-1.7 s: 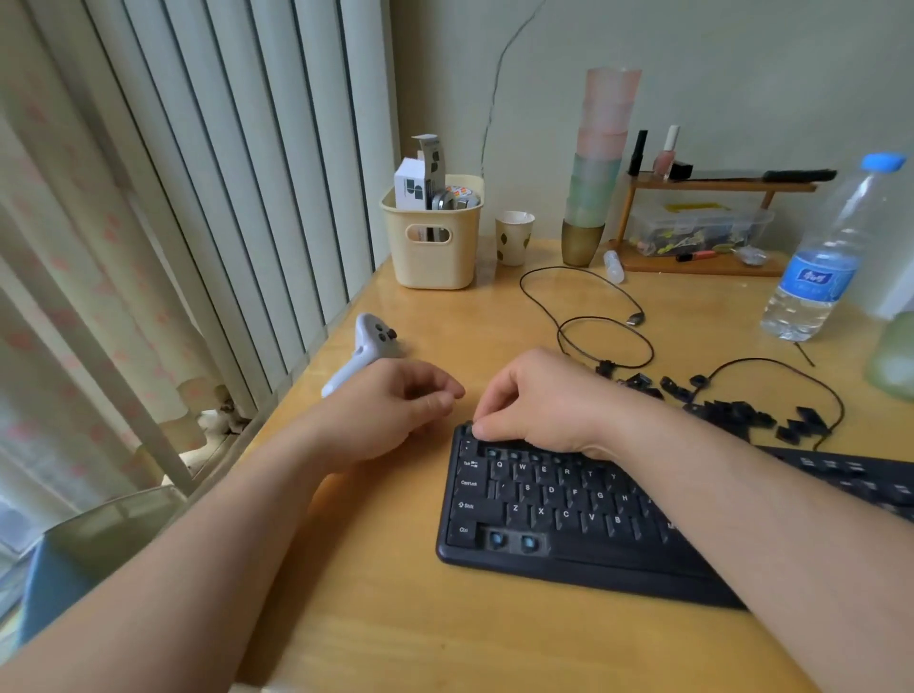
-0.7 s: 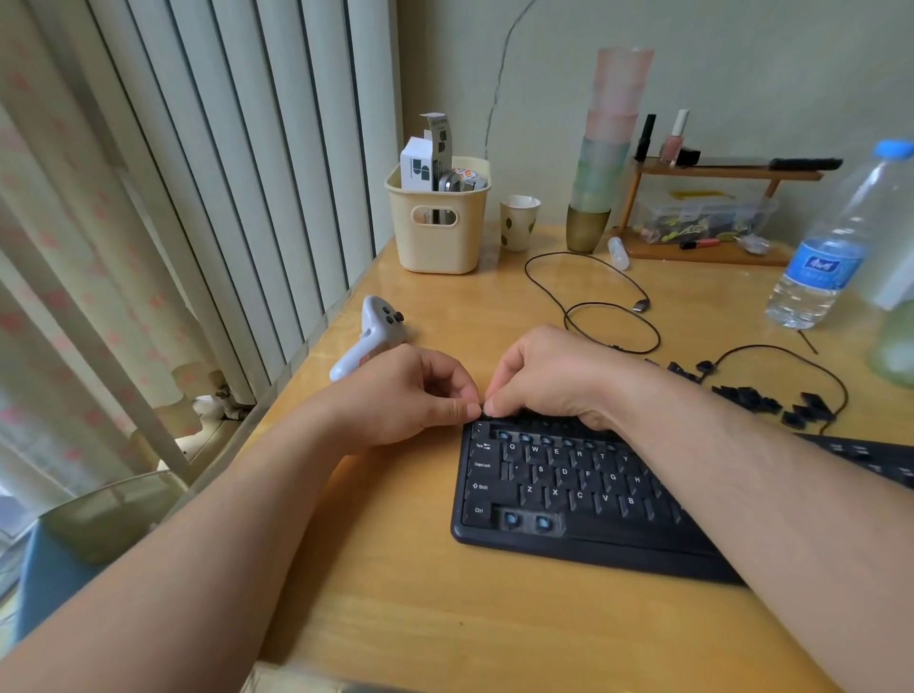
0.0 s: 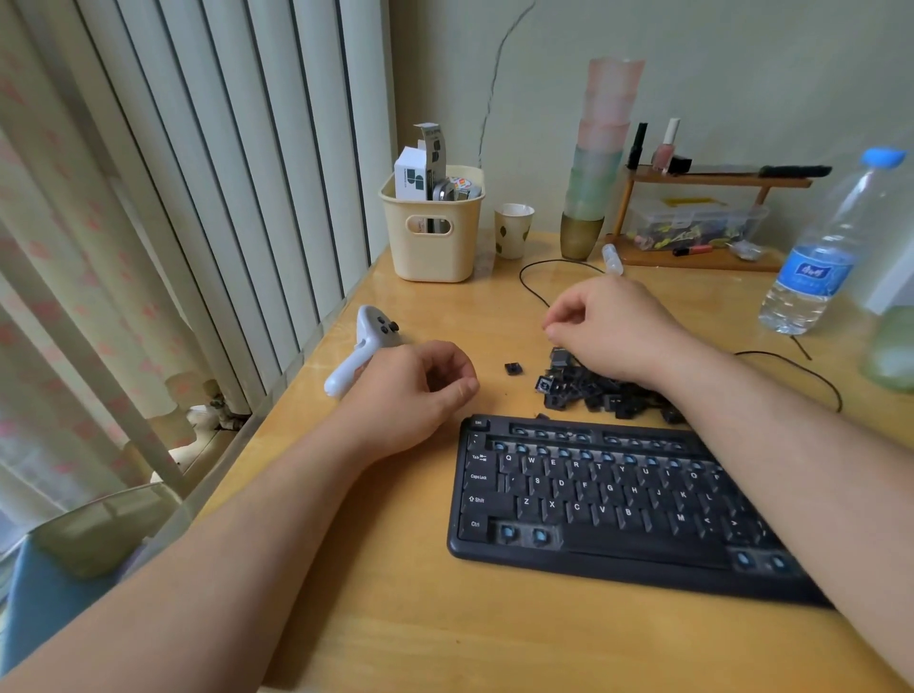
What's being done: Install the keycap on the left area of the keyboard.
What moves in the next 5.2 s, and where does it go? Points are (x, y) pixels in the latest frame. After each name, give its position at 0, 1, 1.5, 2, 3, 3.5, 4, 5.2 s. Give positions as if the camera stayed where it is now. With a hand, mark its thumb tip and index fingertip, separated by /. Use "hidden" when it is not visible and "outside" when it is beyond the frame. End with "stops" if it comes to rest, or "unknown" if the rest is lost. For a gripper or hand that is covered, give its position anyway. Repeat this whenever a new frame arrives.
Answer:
black number keycap: (513, 369) (526, 358) (527, 371) (530, 372) (517, 429) (524, 432) (529, 431) (521, 430)
left hand: (474, 380)/(469, 387) (514, 378)/(510, 348) (516, 375)/(523, 358) (521, 386)/(515, 366) (488, 389)/(495, 356) (487, 393)/(499, 361) stops
right hand: (550, 326)/(539, 333) (537, 364)/(525, 353) (531, 381)/(537, 367) (525, 382)/(520, 370) (516, 422)/(514, 425) (528, 433)/(526, 430) (533, 420)/(537, 431) (524, 430)/(521, 433)

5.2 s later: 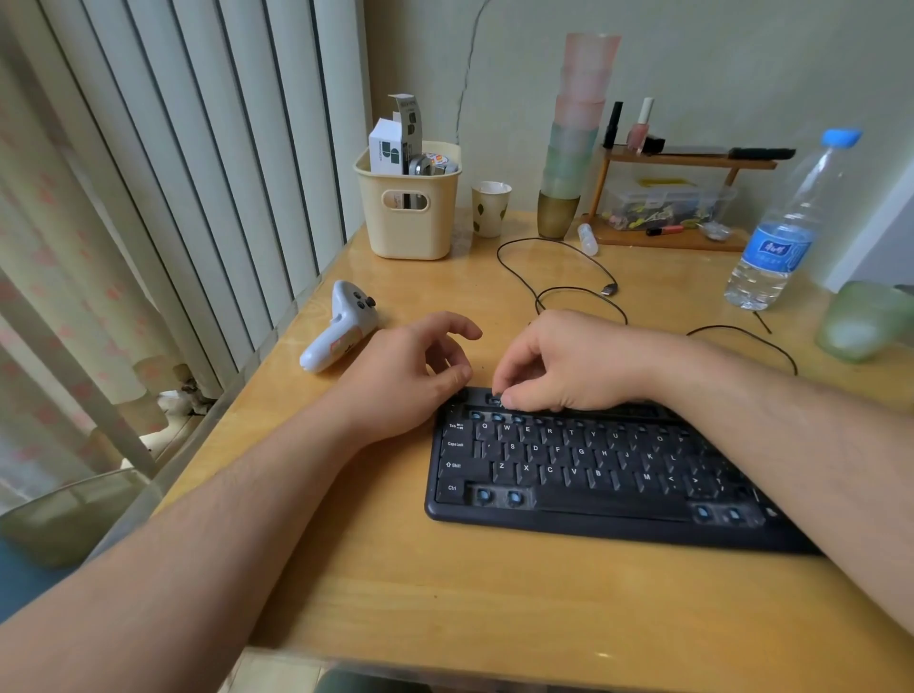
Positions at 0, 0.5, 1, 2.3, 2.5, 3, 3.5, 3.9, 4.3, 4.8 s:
left hand: (467, 367)/(478, 337) (466, 370)/(479, 337) (466, 368)/(479, 336) (488, 355)/(495, 345) (490, 358)/(495, 347) (506, 343)/(512, 344) (510, 344)/(513, 354) (502, 357)/(503, 353) (501, 336)/(499, 335) (496, 352)/(494, 343)
right hand: (499, 399)/(497, 402) (487, 415)/(494, 414) (496, 406)/(494, 406) (561, 331)/(544, 323) (538, 373)/(517, 369) (518, 349)/(515, 324) (525, 357)/(502, 323) (520, 344)/(508, 334) (518, 342)/(515, 319) (508, 351)/(513, 347)

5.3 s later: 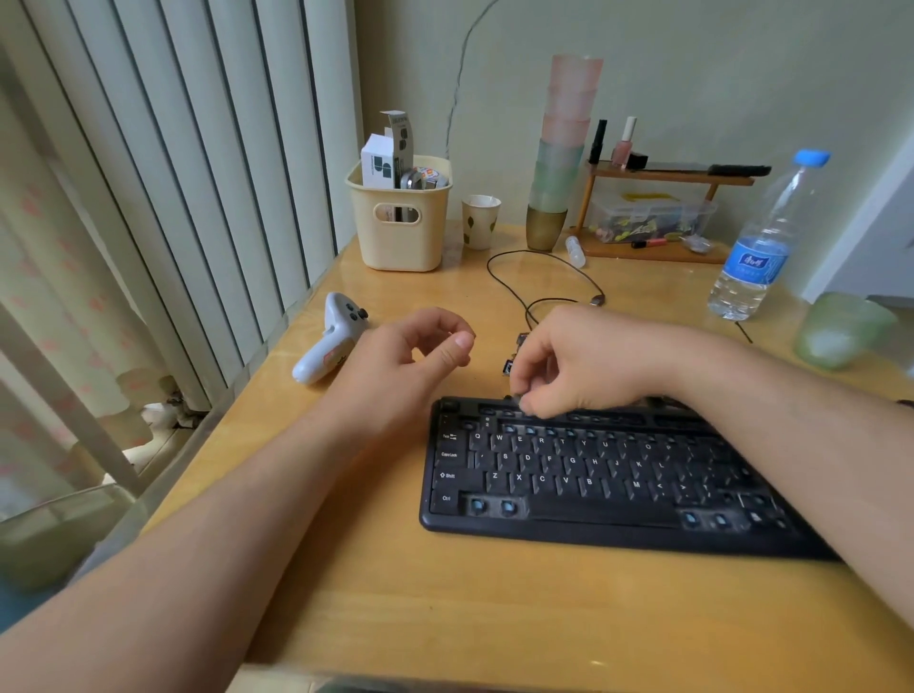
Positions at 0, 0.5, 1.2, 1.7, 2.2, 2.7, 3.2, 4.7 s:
black number keycap: (517, 403) (507, 424) stops
left hand: (469, 334)/(470, 343) (472, 340)/(470, 346) (471, 346)/(470, 350) (473, 349)/(472, 352) (470, 347)/(470, 350) (465, 347)/(468, 351) (476, 356)/(481, 347) (478, 344)/(501, 335)
right hand: (519, 406)/(517, 404) (505, 427)/(511, 422) (504, 423)/(510, 422) (505, 417)/(509, 416) (515, 411)/(517, 408) (529, 386)/(495, 385) (499, 345)/(487, 343) (489, 355)/(487, 335)

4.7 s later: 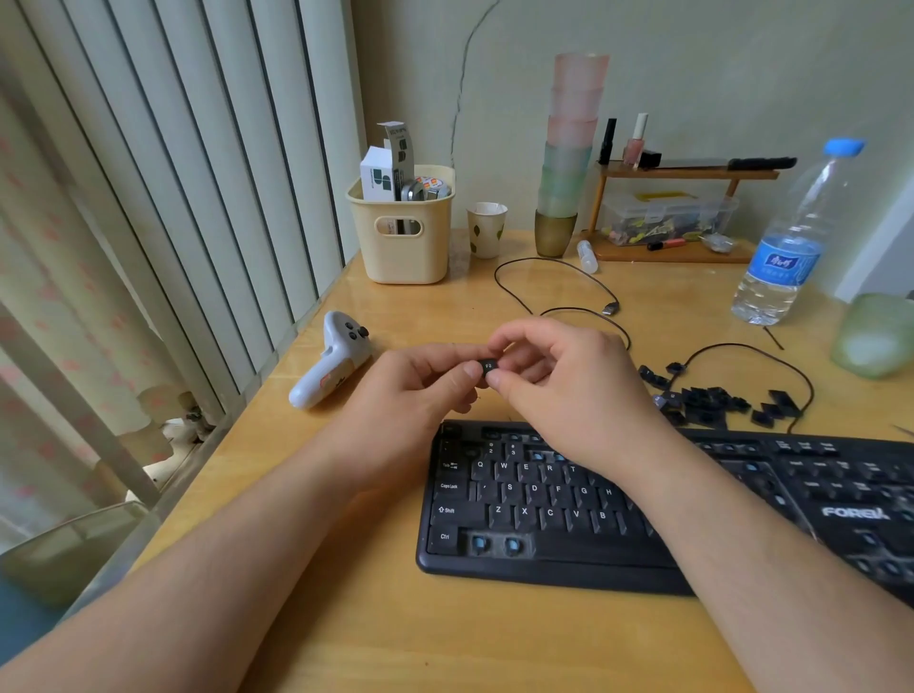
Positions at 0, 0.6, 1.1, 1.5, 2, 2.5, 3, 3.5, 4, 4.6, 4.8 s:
black function keycap: (487, 370) (513, 393) (509, 434) (507, 436) (509, 434) (510, 434) (506, 434) (503, 434) (512, 435) stops
left hand: (478, 365)/(502, 355) (484, 384)/(489, 369) (461, 361)/(464, 352) (463, 366)/(466, 352) (465, 372)/(468, 353) (466, 376)/(469, 356) (485, 399)/(480, 397) (496, 415)/(487, 416) (511, 426)/(508, 427) (511, 418)/(505, 423) (512, 418)/(504, 423)
right hand: (490, 377)/(487, 355) (512, 398)/(519, 395) (512, 439)/(513, 435) (512, 436)/(510, 432) (516, 438)/(512, 428) (518, 425)/(514, 430) (518, 417)/(518, 433) (546, 418)/(510, 440) (546, 439)/(497, 442) (514, 428)/(513, 427) (517, 429)/(516, 428)

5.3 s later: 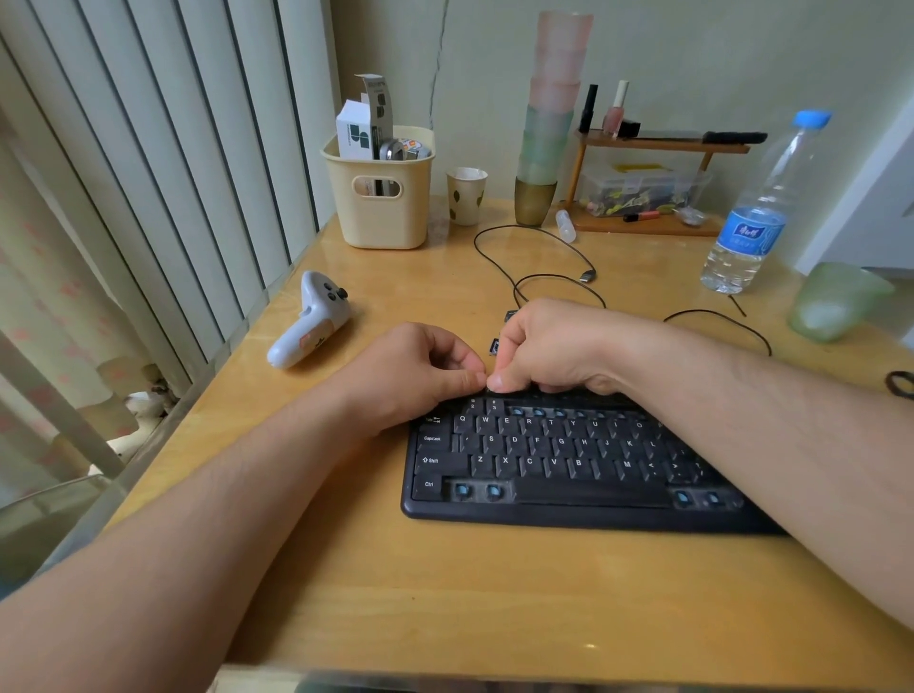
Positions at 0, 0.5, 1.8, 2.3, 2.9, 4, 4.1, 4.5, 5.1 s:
black Windows logo keycap: hidden hidden (478, 303) (485, 312) (471, 319) (484, 375) (480, 381) (476, 489) (460, 480)
left hand: (488, 377)/(481, 378) (459, 335)/(454, 341) (478, 321)/(476, 278) (485, 328)/(478, 289) (472, 334)/(470, 302) (463, 385)/(460, 343) (455, 375)/(465, 339) (443, 343)/(443, 322) (445, 352)/(447, 328)
right hand: (485, 389)/(497, 382) (499, 388)/(504, 374) (482, 316)/(462, 296) (490, 322)/(457, 306) (495, 328)/(481, 305) (470, 380)/(473, 369) (472, 389)/(480, 376) (456, 503)/(457, 489) (452, 477)/(454, 485)

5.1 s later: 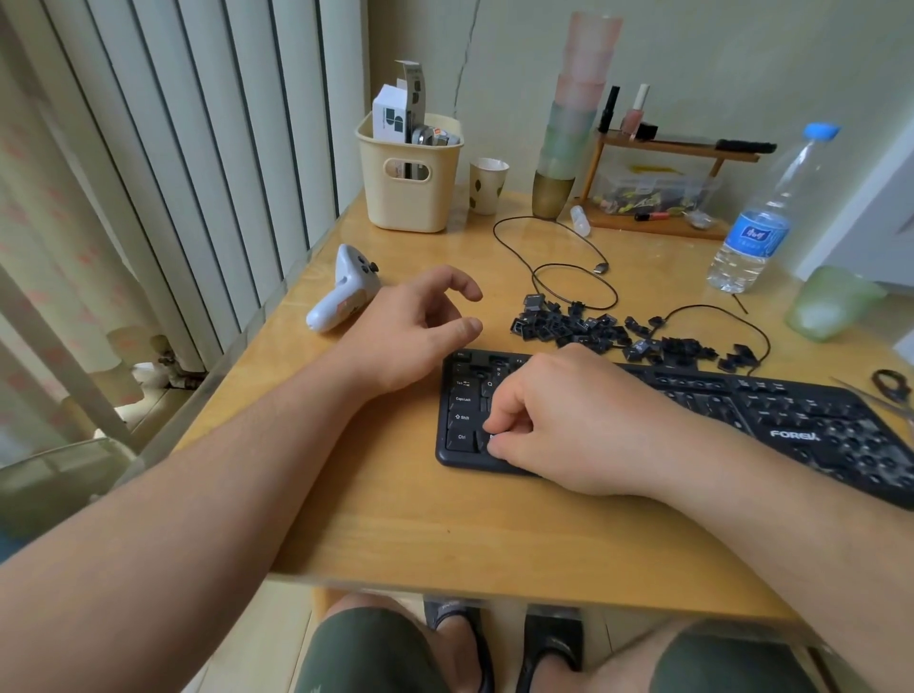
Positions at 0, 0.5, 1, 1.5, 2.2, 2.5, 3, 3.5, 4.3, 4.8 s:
small black keycap: hidden hidden hidden hidden hidden (532, 295) (526, 298) (520, 291) (521, 298) (517, 309)
left hand: (477, 322)/(480, 300) (481, 330)/(486, 308) (480, 336)/(483, 311) (476, 324)/(480, 311) (478, 322)/(493, 308) (501, 316)/(510, 297) (524, 300)/(519, 300) (505, 286)/(513, 291) (508, 291)/(515, 266) (507, 299)/(510, 279)
right hand: (484, 429)/(485, 438) (488, 436)/(491, 443) (503, 484)/(485, 447) (505, 470)/(484, 437) (522, 339)/(517, 332) (533, 291)/(528, 290) (532, 293)/(517, 295) (523, 303)/(520, 277) (526, 311)/(518, 278) (514, 313)/(513, 308)

